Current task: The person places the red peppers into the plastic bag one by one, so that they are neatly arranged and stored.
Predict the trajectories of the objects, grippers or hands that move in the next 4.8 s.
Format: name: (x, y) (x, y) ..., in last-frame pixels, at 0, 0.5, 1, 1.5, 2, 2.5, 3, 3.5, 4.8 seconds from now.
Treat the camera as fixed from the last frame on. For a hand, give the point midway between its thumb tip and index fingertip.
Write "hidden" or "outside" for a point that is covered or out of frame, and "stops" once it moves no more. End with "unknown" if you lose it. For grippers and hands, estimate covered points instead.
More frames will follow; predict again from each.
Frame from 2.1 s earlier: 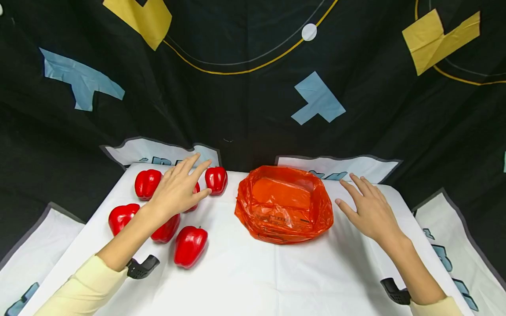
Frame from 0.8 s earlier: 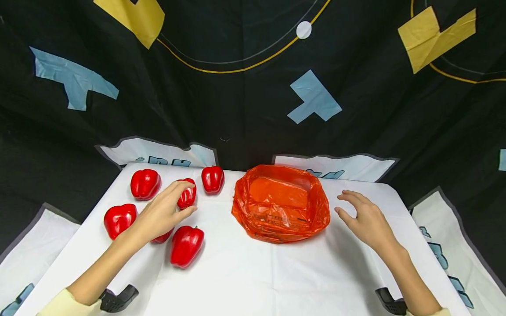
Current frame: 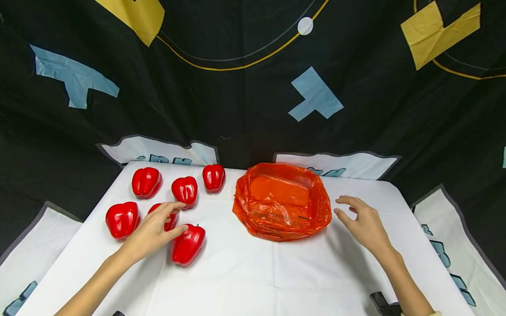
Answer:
red bell pepper: (188, 245) (188, 245) (188, 245) (188, 245) (189, 245) (191, 245) (194, 244) (209, 235) (267, 198)
left hand: (181, 217) (181, 225) (182, 230) (181, 235) (184, 236) (187, 236) (191, 235) (204, 225) (257, 190)
right hand: (330, 205) (326, 207) (322, 210) (321, 210) (319, 210) (317, 211) stops

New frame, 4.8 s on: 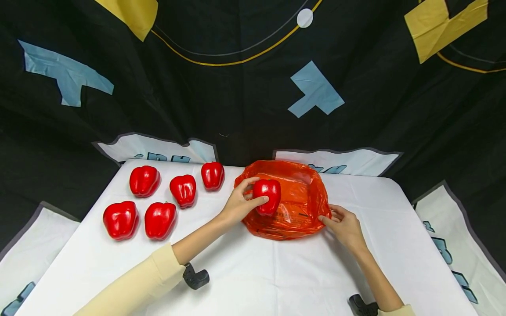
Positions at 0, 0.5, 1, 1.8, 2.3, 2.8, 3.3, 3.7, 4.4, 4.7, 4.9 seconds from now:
red bell pepper: (266, 197) (277, 192) (285, 187) (296, 187) (298, 187) stops
left hand: (257, 188) (268, 182) (275, 179) (286, 179) (291, 178) (292, 177) (292, 177) (288, 177) (262, 178) (243, 180) (227, 182)

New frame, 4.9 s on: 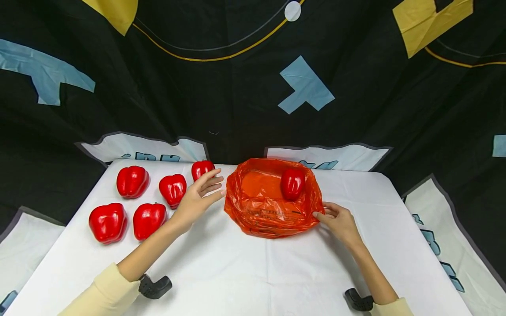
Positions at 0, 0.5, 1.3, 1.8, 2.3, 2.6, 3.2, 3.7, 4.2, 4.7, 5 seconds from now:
red bell pepper: (149, 221) (149, 221) (149, 221) (149, 221) (151, 222) (152, 222) (155, 222) (181, 206) (214, 194) (236, 186) (248, 182)
left hand: (218, 181) (175, 187) (144, 199) (144, 207) (147, 211) (148, 213) (150, 213) (172, 198) (206, 186) (228, 178) (241, 175)

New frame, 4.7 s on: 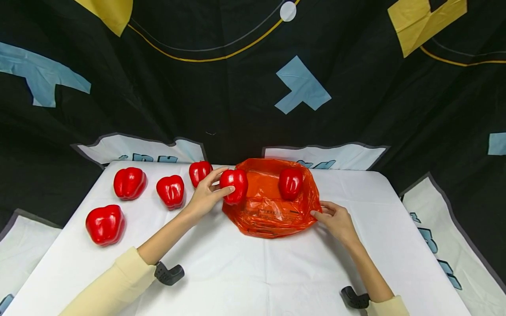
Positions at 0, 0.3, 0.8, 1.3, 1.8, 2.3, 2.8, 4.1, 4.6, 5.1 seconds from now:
red bell pepper: (233, 186) (246, 182) (262, 181) (265, 180) (268, 179) stops
left hand: (225, 178) (238, 175) (254, 172) (259, 171) (261, 170) (261, 170) (261, 170) (261, 171) (253, 171) (226, 168)

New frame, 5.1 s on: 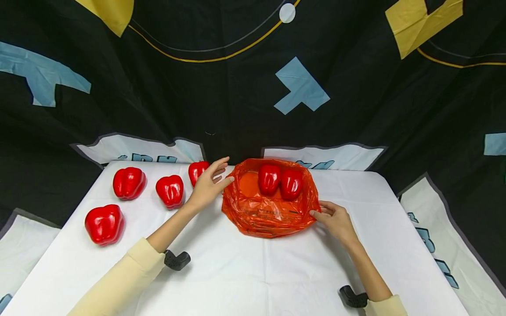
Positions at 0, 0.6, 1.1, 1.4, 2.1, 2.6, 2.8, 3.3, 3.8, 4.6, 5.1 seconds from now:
red bell pepper: (170, 190) (170, 190) (170, 190) (170, 190) (170, 191) (170, 189) (172, 184) (195, 174) (221, 173) (243, 173) (247, 176)
left hand: (225, 168) (173, 165) (158, 176) (157, 178) (163, 181) (163, 179) (164, 175) (188, 166) (215, 164) (237, 165) (240, 168)

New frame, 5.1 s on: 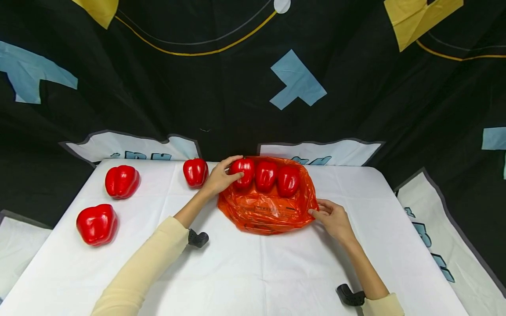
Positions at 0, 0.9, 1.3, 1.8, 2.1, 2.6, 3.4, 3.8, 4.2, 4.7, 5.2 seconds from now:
red bell pepper: (195, 172) (195, 172) (195, 172) (195, 172) (195, 172) (195, 172) (195, 172) (196, 173) (196, 174) (204, 171) (240, 180)
left hand: (236, 166) (237, 167) (236, 166) (213, 156) (193, 154) (182, 162) (186, 165) (187, 166) (187, 167) (195, 164) (232, 174)

